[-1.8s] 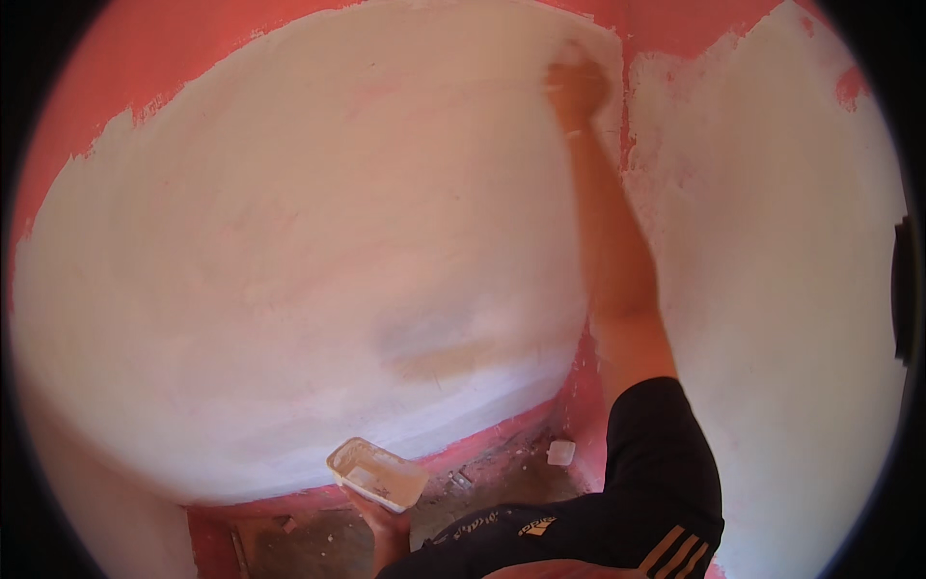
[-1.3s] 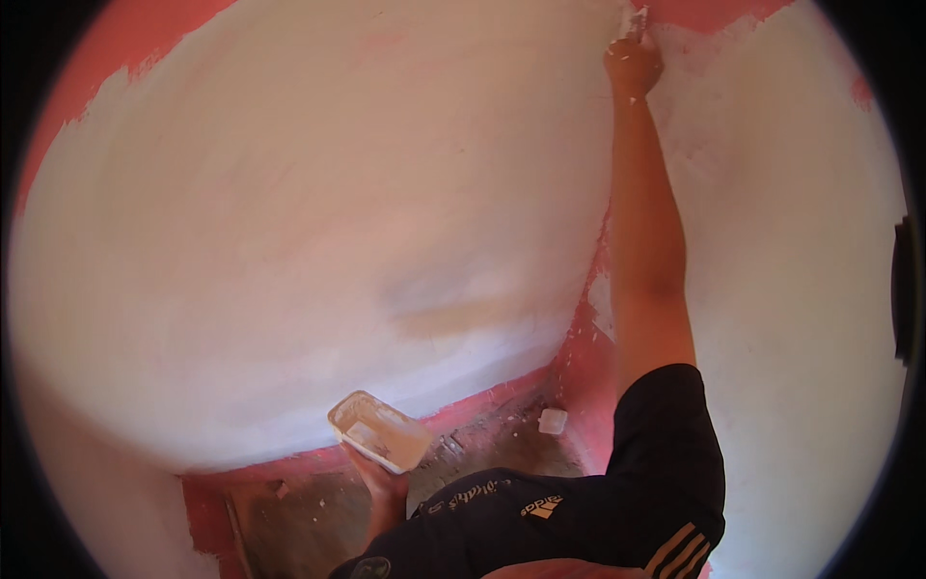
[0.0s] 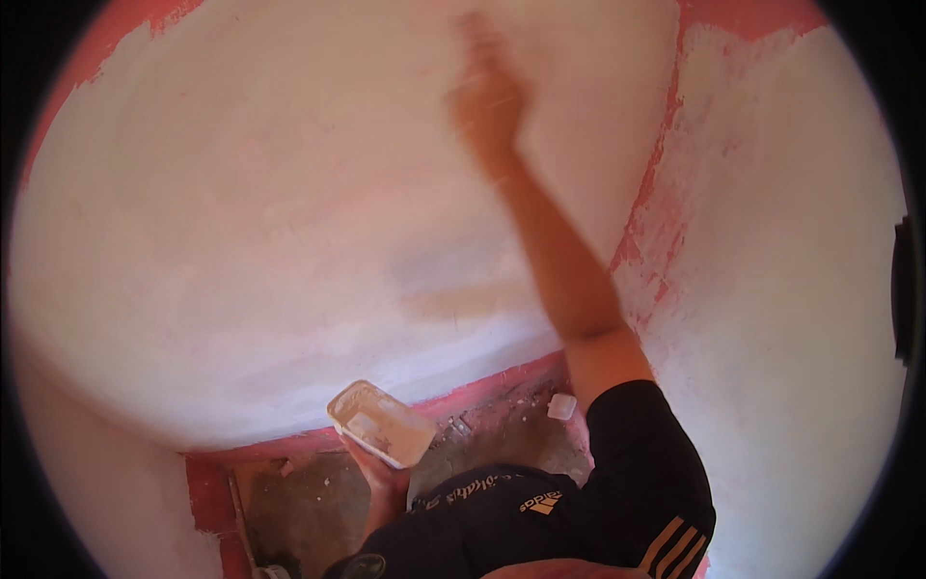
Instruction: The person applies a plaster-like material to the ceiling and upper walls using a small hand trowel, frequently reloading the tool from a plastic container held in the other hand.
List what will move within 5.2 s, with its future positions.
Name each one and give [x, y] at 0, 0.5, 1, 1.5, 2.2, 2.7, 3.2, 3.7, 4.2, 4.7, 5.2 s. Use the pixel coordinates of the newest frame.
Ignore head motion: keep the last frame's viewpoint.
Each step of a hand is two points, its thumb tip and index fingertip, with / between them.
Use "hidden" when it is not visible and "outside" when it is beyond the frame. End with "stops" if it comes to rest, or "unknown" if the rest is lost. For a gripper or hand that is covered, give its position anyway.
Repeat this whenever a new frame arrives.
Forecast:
rectangular plastic plaster container: [380, 424] [378, 425] [372, 428] [396, 425] [390, 428] [384, 428] [419, 394] [463, 348] [451, 359] [449, 354] [459, 351]
flat red plaster scraper: [482, 43] [612, 95] [672, 146] [517, 195] [620, 157] [571, 172] [487, 236] [530, 318] [504, 379] [515, 351] [519, 369]
left hand: [341, 433]/[364, 402] [337, 437]/[359, 404] [333, 438]/[354, 408] [353, 436]/[378, 405] [350, 438]/[368, 409] [347, 443]/[362, 411] [377, 407]/[398, 375] [419, 357]/[444, 326] [414, 371]/[438, 339] [408, 363]/[434, 335] [417, 361]/[443, 333]
right hand: [483, 79]/[477, 37] [584, 89]/[593, 71] [655, 150]/[658, 137] [543, 210]/[535, 187] [589, 161]/[597, 136] [550, 183]/[552, 161] [508, 250]/[505, 231] [563, 335]/[560, 325] [542, 380]/[540, 380] [540, 366]/[542, 359] [545, 377]/[545, 374]

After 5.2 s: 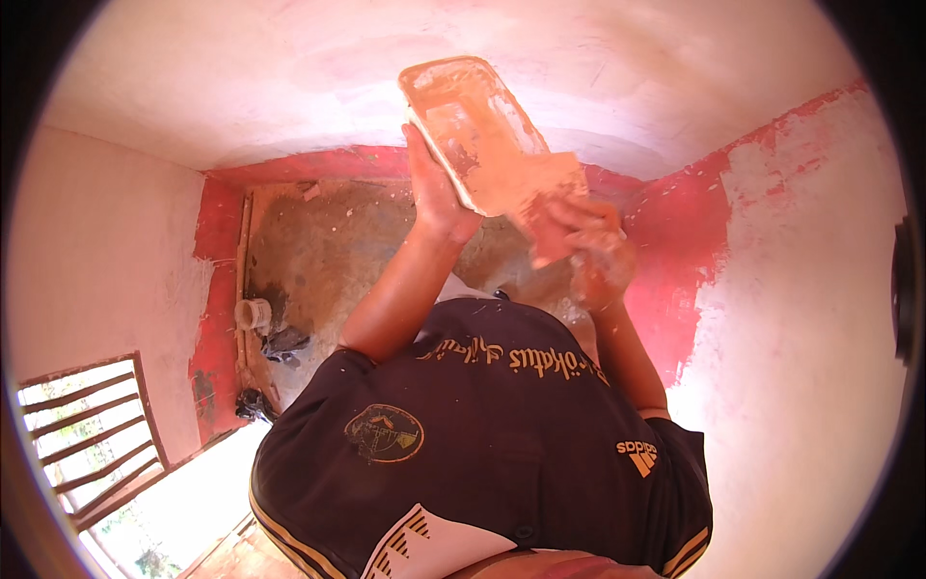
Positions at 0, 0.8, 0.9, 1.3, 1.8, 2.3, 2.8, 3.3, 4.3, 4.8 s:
rectangular plastic plaster container: [472, 135] [481, 134] [480, 133] [490, 147] [494, 154] [493, 156] [508, 170] [500, 165] [526, 144] [520, 149]
flat red plaster scraper: [544, 204] [553, 223] [611, 197] [644, 126] [591, 152] [588, 210] [622, 159] [594, 187] [579, 178] [570, 186]
left hand: [404, 128]/[459, 101] [406, 126]/[471, 95] [408, 128]/[467, 96] [437, 128]/[489, 111] [437, 127]/[489, 111] [426, 127]/[482, 111] [437, 132]/[507, 122] [420, 144]/[494, 116] [462, 139]/[499, 103] [468, 147]/[476, 103]
right hand: [572, 235]/[574, 233] [577, 259]/[585, 245] [639, 257]/[645, 233] [668, 165]/[684, 145] [626, 177]/[641, 152] [617, 228]/[630, 206] [665, 183]/[679, 154] [622, 180]/[606, 137] [594, 163]/[571, 139] [588, 171]/[569, 150]

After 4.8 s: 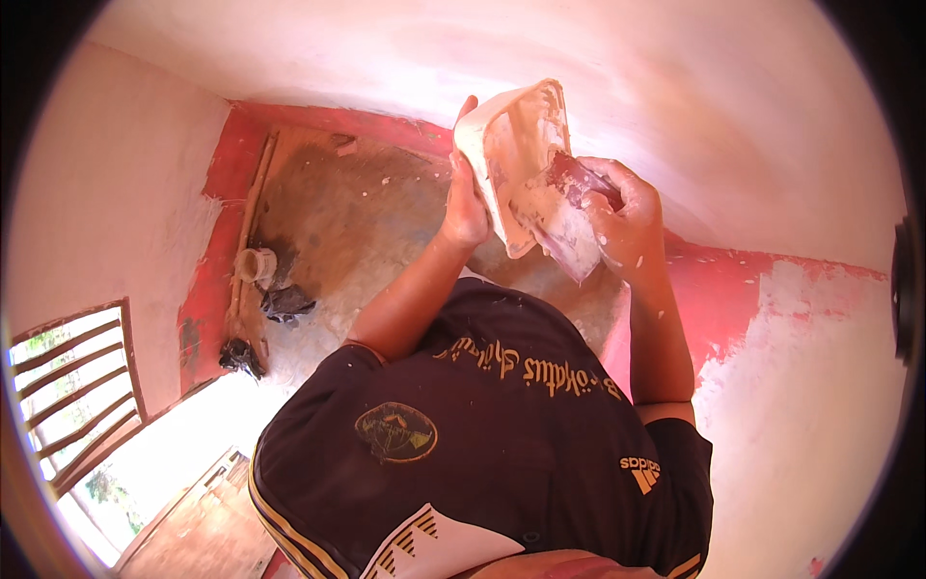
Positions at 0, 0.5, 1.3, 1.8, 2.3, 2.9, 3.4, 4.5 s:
rectangular plastic plaster container: [514, 159] [512, 149] [500, 178] [492, 185] [506, 164] [377, 118] [349, 123] [383, 141]
flat red plaster scraper: [569, 213] [555, 214] [555, 192] [584, 197] [825, 161] hidden hidden hidden
left hand: [445, 148]/[475, 99] [452, 152]/[466, 97] [459, 179]/[467, 121] [425, 160]/[495, 144] [453, 127]/[514, 129] [328, 107]/[375, 93] [306, 115]/[350, 96] [329, 127]/[382, 109]
right hand: [593, 199]/[576, 170] [582, 193]/[566, 167] [597, 178]/[579, 149] [618, 200]/[620, 174] [839, 202]/[855, 186] unknown

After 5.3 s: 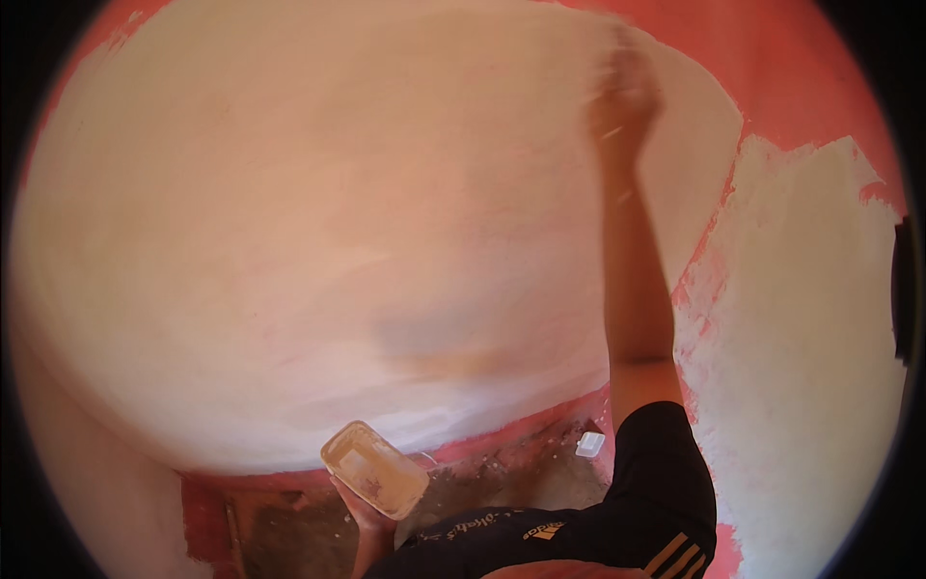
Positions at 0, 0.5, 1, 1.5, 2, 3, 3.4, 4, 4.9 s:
rectangular plastic plaster container: [375, 469] [363, 472] [364, 467] [360, 467] [365, 466] [382, 458] [385, 452] [386, 435] [406, 448]
flat red plaster scraper: [624, 61] [507, 109] [358, 287] [488, 220] [590, 179] [408, 434] [413, 438] [404, 436] [447, 414]
left hand: [326, 473]/[356, 443] [322, 472]/[350, 448] [324, 466]/[353, 445] [322, 469]/[348, 445] [324, 469]/[347, 444] [337, 470]/[364, 428] [338, 465]/[370, 422] [347, 442]/[378, 410] [364, 436]/[397, 425]
right hand: [588, 77]/[583, 52] [505, 164]/[498, 128] [401, 313]/[382, 295] [501, 235]/[494, 209] [578, 191]/[584, 166] [423, 435]/[421, 416] [421, 438]/[419, 420] [410, 433]/[407, 420] [458, 420]/[457, 406]

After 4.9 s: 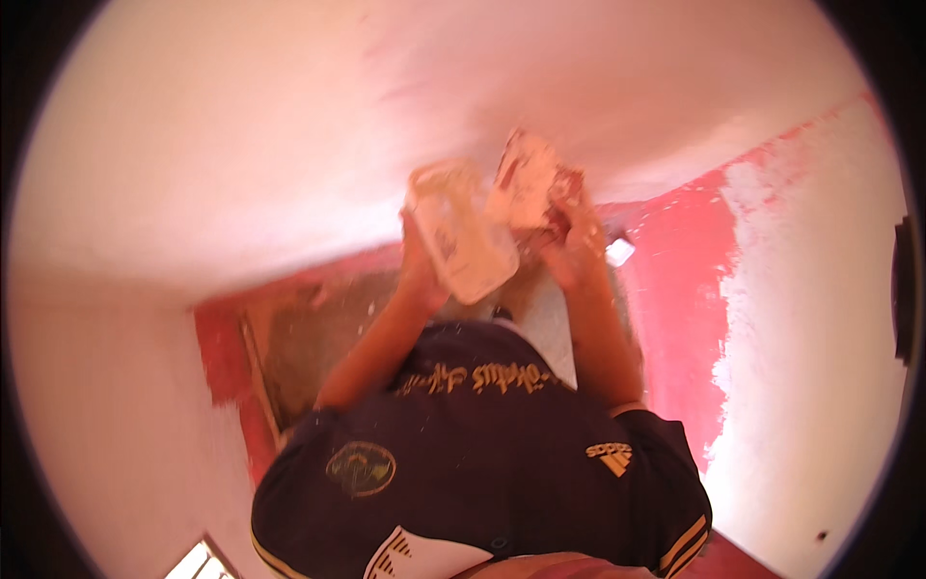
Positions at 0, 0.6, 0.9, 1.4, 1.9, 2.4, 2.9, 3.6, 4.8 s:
rectangular plastic plaster container: [462, 232] [449, 228] [436, 225] [419, 233] [413, 232] [407, 231] [406, 235] [406, 236] [413, 233]
flat red plaster scraper: [535, 182] [780, 42] outside outside [766, 48] [768, 84] [763, 83] [736, 37] outside
left hand: [399, 211]/[450, 195] [404, 205]/[455, 196] [387, 212]/[430, 194] [363, 221]/[411, 200] [360, 224]/[403, 202] [360, 226]/[398, 206] [357, 229]/[396, 208] [361, 228]/[398, 209] [368, 239]/[398, 207]
right hand: [554, 194]/[552, 173] [783, 44]/[792, 43] outside outside [760, 47]/[762, 40] [778, 84]/[765, 77] [761, 87]/[766, 86] [726, 32]/[737, 28] outside

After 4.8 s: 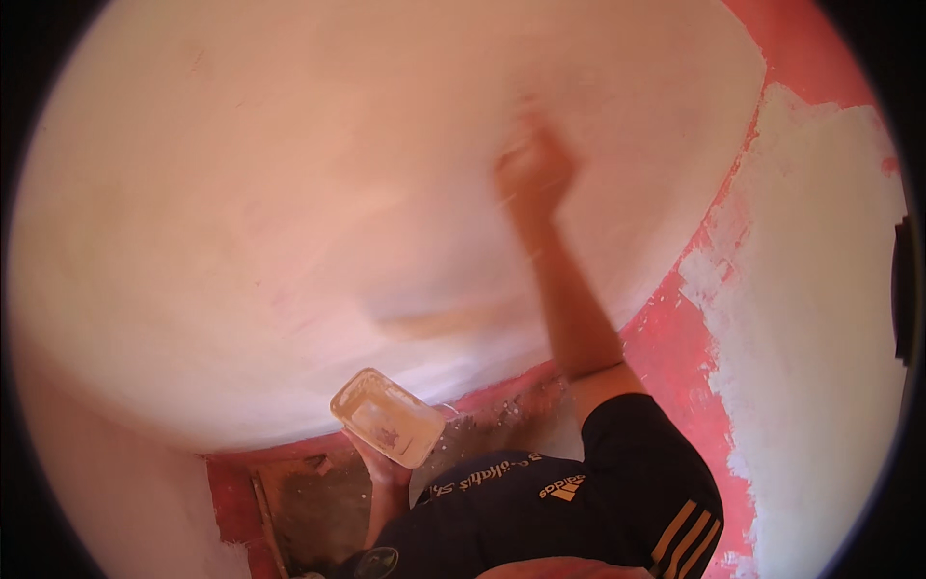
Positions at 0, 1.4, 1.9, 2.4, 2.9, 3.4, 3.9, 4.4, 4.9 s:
flat red plaster scraper: [530, 116] [338, 164] [371, 228] [419, 207] [519, 190] [583, 181] [574, 165] [566, 189] [565, 190]
left hand: [341, 425]/[369, 393] [339, 437]/[364, 394] [331, 442]/[357, 399] [333, 440]/[359, 398] [329, 436]/[356, 400] [326, 433]/[359, 398] [327, 419]/[363, 397] stops
right hand: [520, 120]/[520, 80] [384, 200]/[362, 171] [394, 256]/[368, 228] [443, 234]/[427, 203] [530, 215]/[515, 191] [584, 198]/[575, 173] [573, 191]/[570, 159] [581, 195]/[578, 180] [572, 203]/[578, 181]

